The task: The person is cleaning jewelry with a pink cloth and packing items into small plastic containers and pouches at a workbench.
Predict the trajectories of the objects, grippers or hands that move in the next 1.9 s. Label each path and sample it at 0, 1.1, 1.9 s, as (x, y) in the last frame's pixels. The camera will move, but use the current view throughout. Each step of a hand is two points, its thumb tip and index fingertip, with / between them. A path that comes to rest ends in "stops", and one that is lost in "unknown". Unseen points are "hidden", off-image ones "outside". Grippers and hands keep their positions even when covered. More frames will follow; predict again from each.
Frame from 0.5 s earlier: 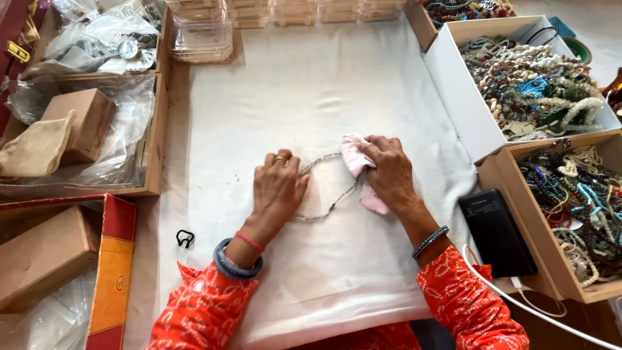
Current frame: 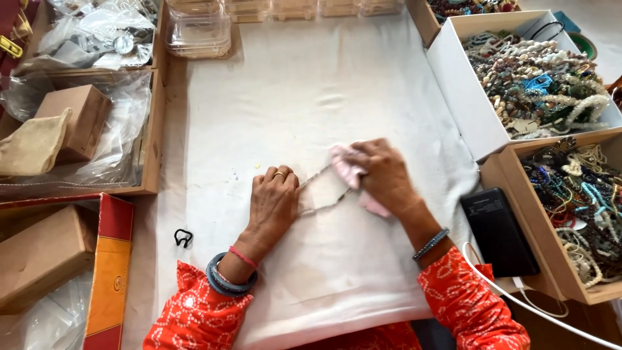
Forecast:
pink cloth: (354, 173) (330, 180) (363, 174)
gray beaded necklace: (319, 192) (307, 202) (313, 191)
left hand: (294, 191)/(294, 184) (295, 183)/(291, 174) (280, 176)/(279, 170)
right hand: (356, 172)/(348, 156) (335, 189)/(324, 165) (369, 171)/(355, 156)

